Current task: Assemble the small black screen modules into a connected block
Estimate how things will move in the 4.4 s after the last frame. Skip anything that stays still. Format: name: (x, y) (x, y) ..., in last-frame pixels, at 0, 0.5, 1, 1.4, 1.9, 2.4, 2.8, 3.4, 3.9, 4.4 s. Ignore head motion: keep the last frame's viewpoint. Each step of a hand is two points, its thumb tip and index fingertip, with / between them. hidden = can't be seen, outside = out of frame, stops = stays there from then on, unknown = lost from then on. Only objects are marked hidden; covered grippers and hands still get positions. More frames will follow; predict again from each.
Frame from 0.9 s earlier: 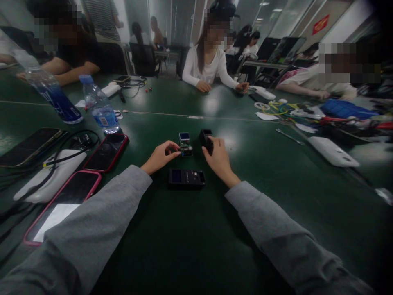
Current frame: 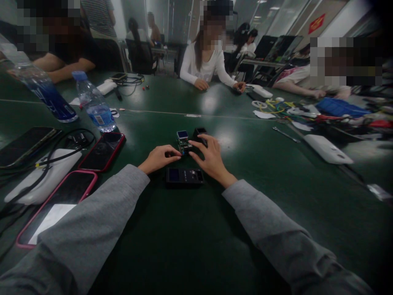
small circuit board with blue screen: (184, 143) (188, 142) (189, 142) (189, 142) (189, 142) (189, 142) (188, 142) (230, 163) (282, 182) (391, 221)
black module casing: (200, 135) (200, 135) (202, 138) (202, 138) (204, 138) (209, 137) stops
right hand: (193, 152)/(191, 142) (190, 153)/(191, 145) (203, 142)/(203, 137) (202, 147)/(204, 135) (203, 147)/(207, 135) (211, 142)/(217, 132) (190, 153)/(187, 146) (234, 170)/(233, 156) unknown

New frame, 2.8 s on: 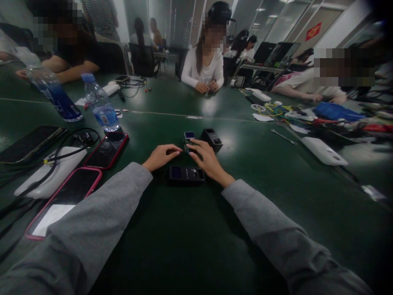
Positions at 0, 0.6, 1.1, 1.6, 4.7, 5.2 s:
small circuit board with blue screen: (190, 142) (230, 162) (280, 180) (380, 215) hidden hidden
right hand: (192, 152)/(189, 146) (234, 169)/(233, 156) unknown

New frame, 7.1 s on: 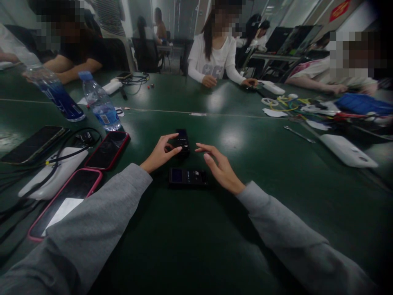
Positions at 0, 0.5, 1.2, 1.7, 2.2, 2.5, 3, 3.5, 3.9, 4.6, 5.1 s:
black module casing: (189, 177) (205, 166) (195, 146) (195, 146) (197, 144) stops
left hand: (180, 149)/(178, 135) (180, 149)/(179, 138) (180, 149)/(180, 137) (181, 159)/(181, 137) (182, 158)/(183, 137) (182, 158)/(184, 137) (183, 157)/(184, 138) (183, 158)/(184, 136) (185, 158)/(176, 130) (179, 158)/(181, 129) (180, 158)/(182, 127)
right hand: (204, 158)/(197, 145) (208, 175)/(201, 157) (192, 163)/(195, 141) (194, 161)/(196, 140) (197, 158)/(198, 139) (198, 156)/(199, 139) (198, 155)/(198, 139) (198, 155)/(198, 140) (197, 158)/(211, 131) (203, 157)/(206, 126) (202, 159)/(202, 124)

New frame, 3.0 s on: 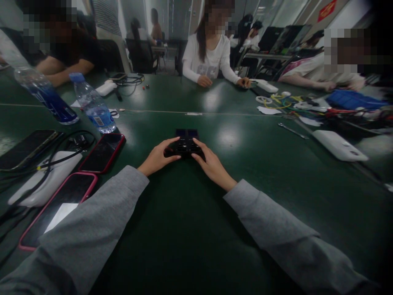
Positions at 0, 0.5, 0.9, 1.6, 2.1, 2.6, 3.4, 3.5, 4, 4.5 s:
left hand: (179, 158)/(180, 138) (180, 158)/(180, 136) (182, 159)/(172, 131) (176, 158)/(177, 129) (177, 158)/(178, 127) stops
right hand: (194, 155)/(194, 139) (194, 155)/(194, 139) (194, 158)/(207, 131) (199, 156)/(202, 125) (198, 159)/(197, 124) stops

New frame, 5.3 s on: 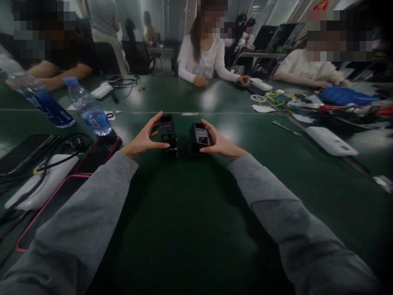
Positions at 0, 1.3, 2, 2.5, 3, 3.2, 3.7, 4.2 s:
black module casing: (167, 129) (164, 144) stops
black module casing: (201, 137) (201, 144) (196, 145) (197, 145) (199, 143) stops
left hand: (168, 147)/(163, 111) (163, 157)/(163, 128) (175, 160)/(171, 130) (175, 160)/(171, 130) (171, 160)/(166, 127) stops
right hand: (201, 152)/(202, 117) (203, 157)/(199, 129) (190, 157)/(185, 134) (190, 158)/(185, 133) (198, 159)/(194, 128) stops

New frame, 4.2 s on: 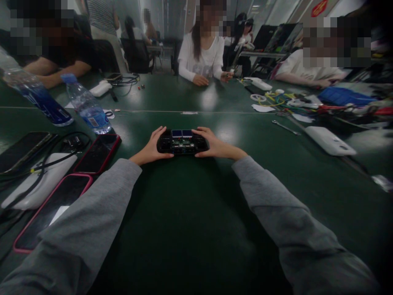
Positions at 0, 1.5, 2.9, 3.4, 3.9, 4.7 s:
left hand: (172, 158)/(168, 127) (164, 140)/(159, 123) (166, 138)/(165, 131) (166, 138)/(165, 132) (165, 138)/(165, 132) (152, 140)/(151, 132)
right hand: (197, 157)/(192, 130) (205, 131)/(205, 120) (203, 138)/(202, 134) (203, 138)/(202, 134) (202, 139)/(201, 134) (217, 141)/(215, 136)

